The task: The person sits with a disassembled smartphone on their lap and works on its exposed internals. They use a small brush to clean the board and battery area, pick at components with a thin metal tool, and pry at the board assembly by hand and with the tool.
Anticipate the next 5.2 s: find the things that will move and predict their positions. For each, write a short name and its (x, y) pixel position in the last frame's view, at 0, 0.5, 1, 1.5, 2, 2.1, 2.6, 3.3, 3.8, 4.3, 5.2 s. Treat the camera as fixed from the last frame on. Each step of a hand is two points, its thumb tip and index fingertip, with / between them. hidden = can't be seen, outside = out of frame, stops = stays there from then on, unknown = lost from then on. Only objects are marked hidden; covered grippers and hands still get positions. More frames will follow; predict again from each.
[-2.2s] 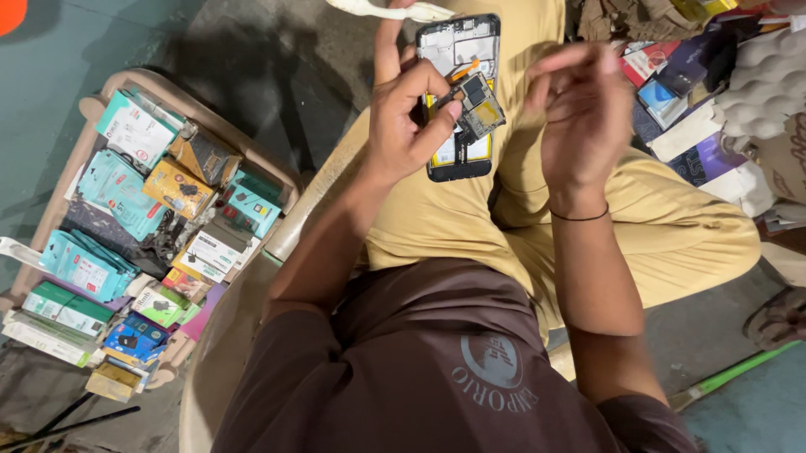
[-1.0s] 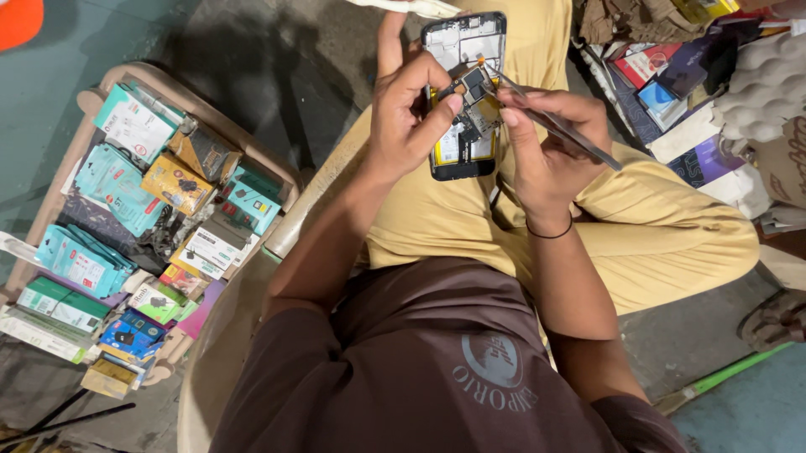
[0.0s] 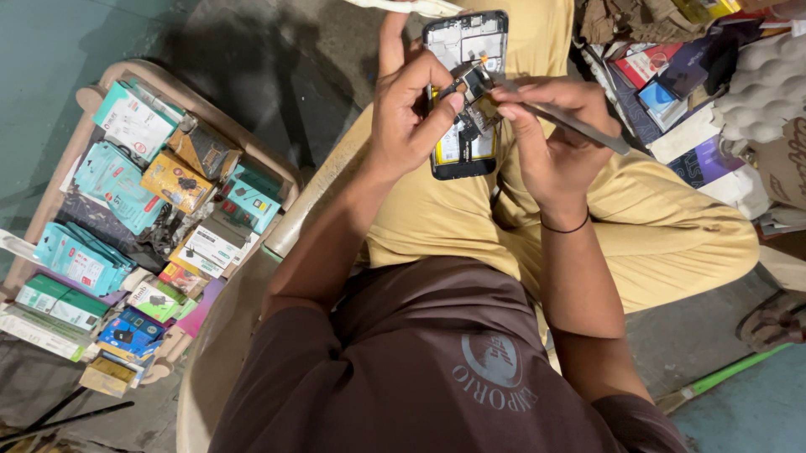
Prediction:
phone circuit board: (474, 98) (483, 108) (494, 122) (501, 145) (498, 145) (498, 145) (558, 130) (580, 117) (612, 96) (634, 89) (665, 84)
metal tweezers: (557, 116) (566, 125) (596, 139) (563, 206) (541, 212) (541, 212) (623, 189) (655, 211) (683, 188) (727, 172) outside
white toothbrush: (401, 5) (412, 19) (422, 37) (433, 68) (428, 70) (428, 70) (484, 43) (492, 18) outside outside outside
left hand: (454, 95)/(443, 97) (462, 105)/(450, 107) (472, 119)/(461, 120) (482, 142)/(471, 145) (477, 142)/(466, 145) (480, 144)/(468, 146) (532, 127)/(518, 130) (552, 113)/(532, 118) (578, 89)/(557, 95) (599, 84)/(577, 87) (629, 73)/(604, 80)
right hand: (506, 104)/(533, 95) (514, 115)/(543, 106) (552, 130)/(579, 121) (538, 178)/(546, 168) (517, 182)/(530, 170) (516, 186)/(532, 174) (593, 184)/(608, 169) (634, 195)/(656, 180) (650, 175)/(662, 182) (684, 161)/(707, 161) (780, 137)/outside

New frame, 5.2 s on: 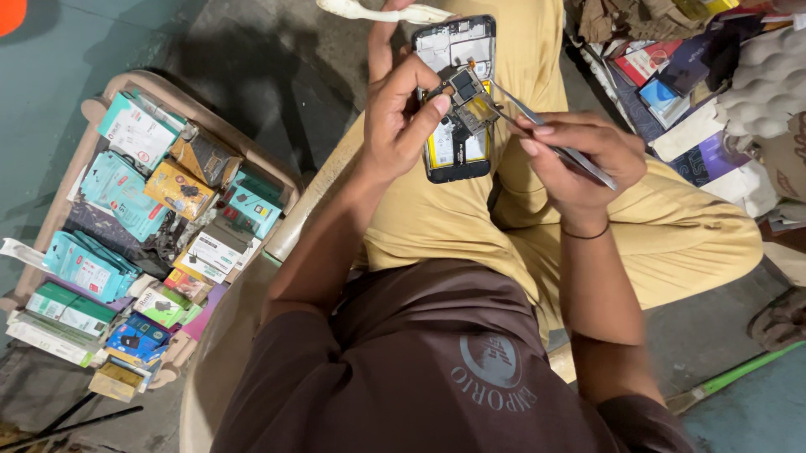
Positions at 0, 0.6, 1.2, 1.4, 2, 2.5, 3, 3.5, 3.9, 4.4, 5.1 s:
phone circuit board: (467, 99) (480, 96) (513, 114) (511, 116) (510, 108) (505, 103) stops
metal tweezers: (553, 141) (549, 141) (563, 156) (569, 157) (559, 145) (556, 142) (552, 139) (551, 138) (550, 139) (551, 145) (541, 142)
white toothbrush: (384, 15) (393, 5) (449, 46) (448, 49) (445, 39) (438, 31) stops
left hand: (440, 93)/(433, 97) (454, 89)/(442, 93) (496, 112)/(485, 115) (492, 110)/(481, 113) (491, 104)/(480, 109) (484, 98)/(477, 102) stops
right hand: (522, 133)/(540, 129) (524, 125)/(541, 129) (546, 142)/(558, 146) (550, 137)/(564, 141) (540, 127)/(554, 126) (538, 122)/(550, 122) (535, 120)/(548, 119) (533, 120)/(545, 119) (534, 121)/(546, 120) (533, 126)/(546, 128) (523, 123)/(537, 125)

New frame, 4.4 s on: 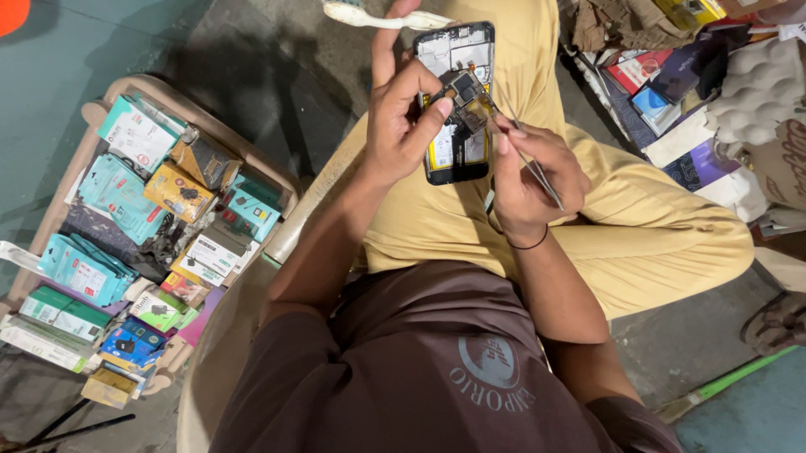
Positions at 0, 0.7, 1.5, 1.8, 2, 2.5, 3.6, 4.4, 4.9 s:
metal tweezers: (523, 151) (512, 148) (514, 150) (514, 149) (511, 152) (495, 157) (501, 156) (504, 160) (503, 164)
right hand: (503, 130)/(517, 132) (491, 126)/(506, 128) (495, 131)/(509, 134) (491, 133)/(508, 135) (492, 140)/(501, 140) (478, 144)/(481, 143) (482, 145)/(486, 147) (485, 143)/(496, 144) (484, 144)/(493, 148)

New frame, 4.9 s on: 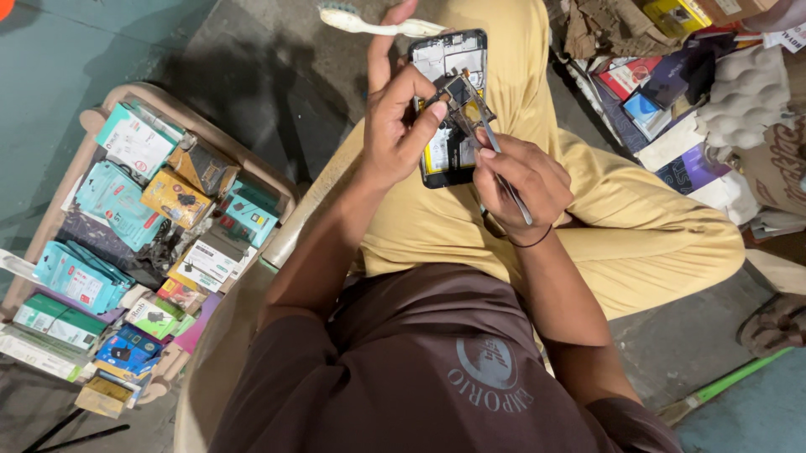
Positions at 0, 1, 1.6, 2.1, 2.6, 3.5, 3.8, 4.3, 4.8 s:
phone circuit board: (461, 103) (456, 105) (455, 111) (454, 112) (453, 108) (444, 101) (446, 99) (448, 100) (456, 103)
metal tweezers: (501, 166) (506, 156) (506, 154) (502, 153) (499, 153) (492, 148) (498, 154) (499, 156) (507, 158)

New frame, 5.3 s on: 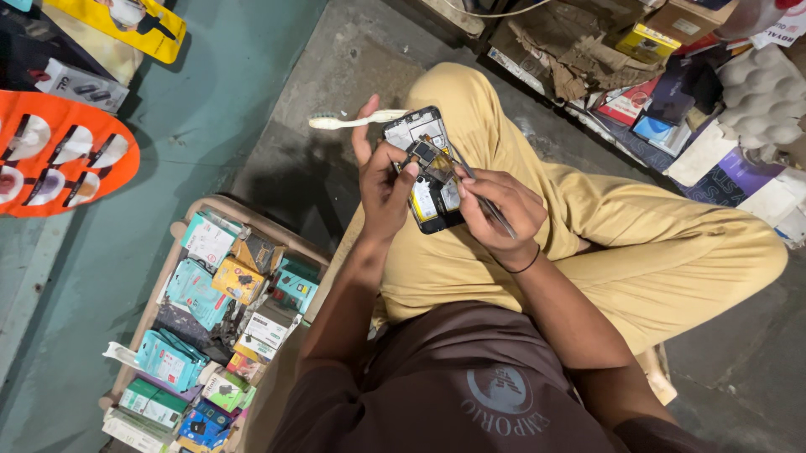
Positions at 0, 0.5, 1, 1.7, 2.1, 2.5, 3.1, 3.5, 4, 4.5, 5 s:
white toothbrush: (360, 122) (360, 123) (361, 123) (361, 125) (362, 128) (362, 133) (362, 135) stops

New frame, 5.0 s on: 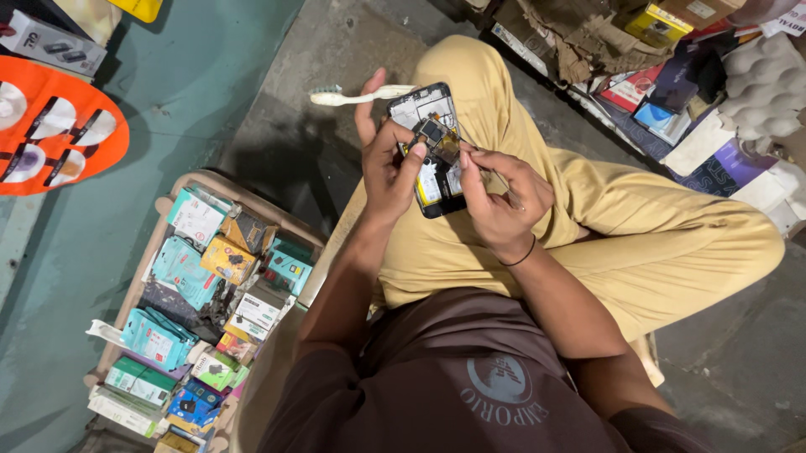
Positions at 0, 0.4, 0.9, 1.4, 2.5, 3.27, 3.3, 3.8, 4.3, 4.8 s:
white toothbrush: (364, 97) (367, 98) (369, 98) (368, 97) (467, 75) (483, 104) (483, 101) (474, 108) (470, 85) (479, 95)
right hand: (468, 155)/(480, 157) (478, 154)/(493, 156) (470, 158)/(481, 161) (473, 154)/(488, 156) (476, 75)/(438, 57) (478, 103)/(458, 114) (477, 104)/(458, 114) (472, 111)/(452, 113) (470, 103)/(454, 108) (469, 104)/(453, 108)

